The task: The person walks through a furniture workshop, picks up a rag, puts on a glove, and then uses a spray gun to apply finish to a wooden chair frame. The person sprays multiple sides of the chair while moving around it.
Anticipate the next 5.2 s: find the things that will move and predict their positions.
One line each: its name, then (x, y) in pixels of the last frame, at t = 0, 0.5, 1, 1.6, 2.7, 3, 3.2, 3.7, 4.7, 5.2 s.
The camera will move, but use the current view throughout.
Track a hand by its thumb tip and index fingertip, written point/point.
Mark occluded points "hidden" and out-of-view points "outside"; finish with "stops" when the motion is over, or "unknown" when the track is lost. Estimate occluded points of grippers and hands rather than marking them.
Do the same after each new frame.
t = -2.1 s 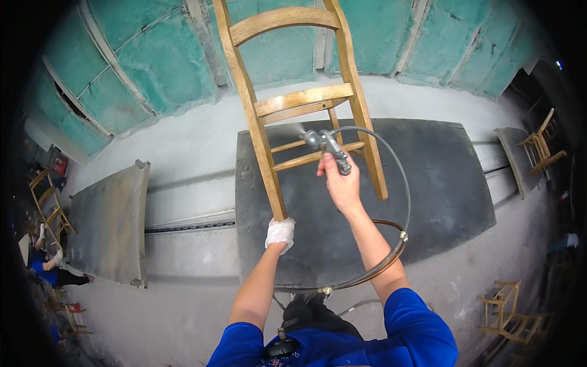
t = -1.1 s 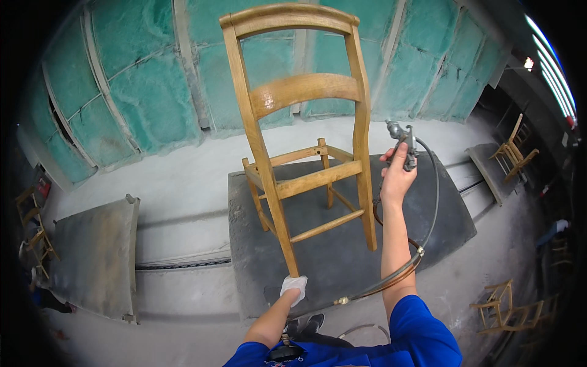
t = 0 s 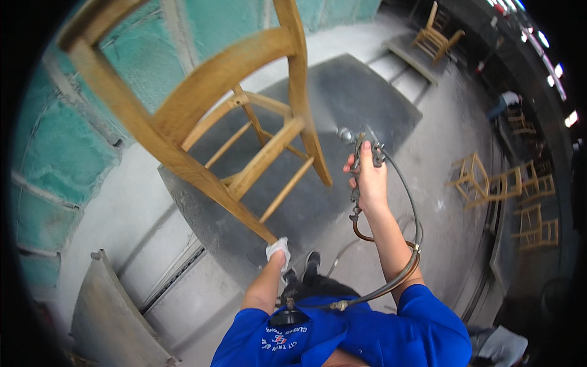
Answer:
wooden chair frame: (243, 138) (250, 150) (244, 156) (302, 131) stops
metal spray gun: (361, 150) (373, 207) (392, 236) (406, 155) (307, 74) (308, 80) (314, 83) (355, 88) (355, 136) (425, 91)
spray gun twin hose: (394, 283) (381, 298) (383, 311) (430, 241) (391, 140) (391, 141) (406, 133) (429, 124) (422, 164) (468, 175)
left hand: (285, 238)/(281, 238) (274, 232)/(268, 235) (257, 219)/(255, 227) (307, 281)/(304, 272) (381, 191)/(390, 196) (396, 190)/(396, 195) (401, 180)/(399, 180) (408, 152)/(408, 164) (413, 186)/(418, 192) (419, 209)/(424, 213)
right hand: (369, 140)/(357, 151) (374, 205)/(368, 212) (390, 238)/(393, 235) (410, 152)/(402, 154) (305, 73)/(303, 78) (305, 80)/(303, 84) (316, 85)/(312, 88) (359, 88)/(349, 91) (351, 134)/(352, 141) (430, 87)/(421, 94)

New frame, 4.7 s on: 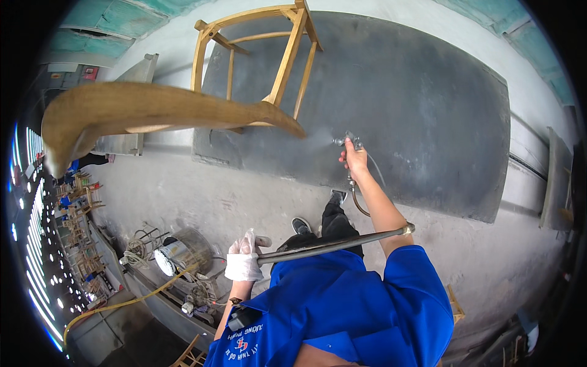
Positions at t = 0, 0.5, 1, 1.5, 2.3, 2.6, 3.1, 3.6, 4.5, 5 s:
metal spray gun: (350, 144) (382, 192) (143, 275) (229, 151) (186, 176) (116, 214) (40, 267) hidden (257, 165) (266, 152)
spray gun twin hose: (339, 245) (319, 317) (258, 337) (244, 270) (168, 273) (128, 288) (110, 294) (144, 296) (196, 260) (190, 255)
left hand: (251, 230)/(265, 244) (255, 252)/(264, 262) (208, 284)/(223, 289) (188, 259)/(200, 266) (128, 206)/(134, 215) (121, 211)/(128, 221) (118, 240)/(131, 245) (130, 223)/(138, 232) (142, 209)/(148, 220) (140, 209)/(145, 219)
right hand: (347, 137)/(343, 144) (398, 200)/(373, 187) (145, 281)/(146, 268) (223, 151)/(227, 151) (195, 190)/(181, 170) (127, 227)/(110, 213) (40, 269)/(48, 274) unknown

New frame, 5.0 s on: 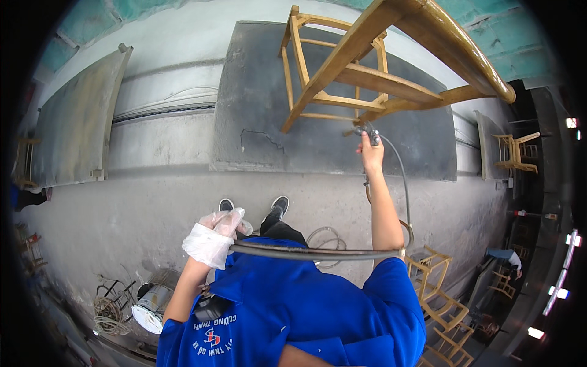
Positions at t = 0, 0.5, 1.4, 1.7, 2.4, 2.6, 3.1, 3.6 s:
metal spray gun: (368, 134) (377, 117) (460, 179) (495, 205) (386, 179) (398, 184) (393, 221) (408, 194)
spray gun twin hose: (326, 255) (321, 271) (291, 330) (288, 307) (310, 250) (318, 251) (280, 210) (302, 229)
left hand: (239, 212)/(241, 232) (223, 207)/(224, 228) (224, 209)/(221, 228) (223, 192)/(219, 212) (222, 171)/(223, 159) (259, 78)/(259, 73) (298, 26)/(303, 24) (254, 45)/(253, 29)
right hand: (363, 132)/(364, 133) (371, 117)/(371, 119) (452, 187)/(446, 181) (483, 205)/(480, 192) (389, 176)/(381, 179) (401, 183)/(393, 187) (402, 215)/(392, 219) (416, 192)/(404, 195)

